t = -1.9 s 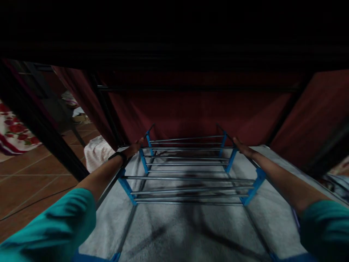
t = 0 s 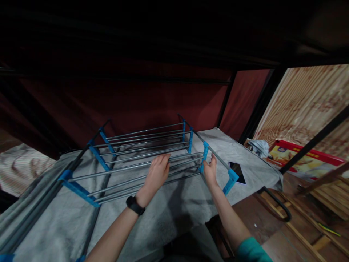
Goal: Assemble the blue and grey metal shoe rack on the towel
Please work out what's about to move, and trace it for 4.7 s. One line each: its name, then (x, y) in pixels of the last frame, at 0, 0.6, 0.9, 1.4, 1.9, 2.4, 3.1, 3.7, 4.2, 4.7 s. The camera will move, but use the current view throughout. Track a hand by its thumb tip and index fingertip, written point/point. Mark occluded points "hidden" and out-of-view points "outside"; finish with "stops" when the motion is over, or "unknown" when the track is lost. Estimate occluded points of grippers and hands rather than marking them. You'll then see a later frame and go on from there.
left hand: (168, 164)/(172, 157) (177, 157)/(182, 154) (179, 157)/(183, 155) (179, 157)/(182, 155) (180, 157)/(182, 156) (180, 157)/(181, 158) (181, 156)/(181, 158) (171, 162)/(168, 161) (170, 163)/(166, 162) (166, 186)/(170, 179)
right hand: (204, 161)/(209, 153) (203, 153)/(202, 151) (205, 150)/(202, 150) stops

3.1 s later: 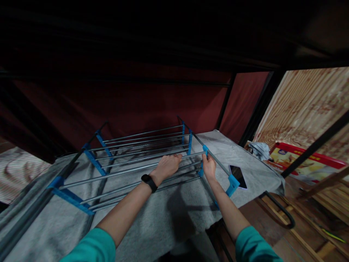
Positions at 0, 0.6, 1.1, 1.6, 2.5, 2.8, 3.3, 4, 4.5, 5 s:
left hand: (180, 160)/(180, 161) (170, 166)/(167, 165) (169, 167)/(165, 166) (164, 192)/(168, 184) (101, 191)/(100, 193) (98, 189)/(98, 192) (85, 202)/(78, 206) (82, 201)/(77, 195) (82, 201)/(78, 195) (95, 213)/(90, 208)

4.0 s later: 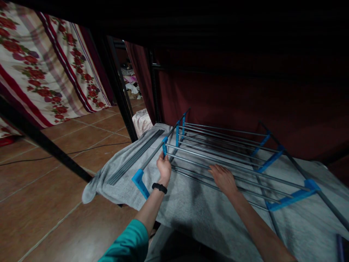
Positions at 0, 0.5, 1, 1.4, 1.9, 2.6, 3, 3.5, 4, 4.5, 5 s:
left hand: (168, 156)/(168, 151) (169, 156)/(168, 151) (170, 168)/(169, 163) (169, 165)/(169, 164) stops
right hand: (210, 171)/(210, 171) (210, 171)/(210, 170) (204, 182)/(200, 176) (204, 178)/(201, 176) (202, 176)/(201, 176) (201, 176)/(200, 176) (203, 188)/(198, 180) (205, 187)/(203, 182) (266, 219)/(268, 209) (269, 210)/(272, 207) (269, 209)/(269, 206)

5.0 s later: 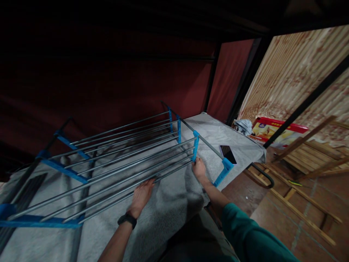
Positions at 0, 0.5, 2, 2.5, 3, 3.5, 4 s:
left hand: (152, 185)/(156, 180) (152, 185)/(156, 181) (153, 184)/(155, 180) (153, 184)/(155, 180) (112, 215)/(116, 211) (61, 224)/(70, 224) (48, 236)/(62, 233)

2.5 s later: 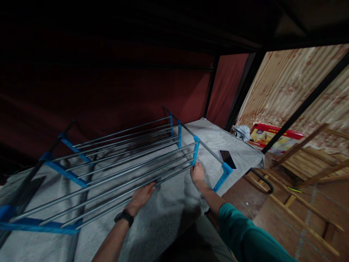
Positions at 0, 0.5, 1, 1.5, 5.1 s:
blue and grey metal shoe rack: (146, 171) (145, 169) (150, 168) (150, 171) (153, 187)
left hand: (153, 188)/(155, 184) (112, 219)/(116, 215) (61, 227)/(69, 228) (48, 239)/(61, 237) unknown

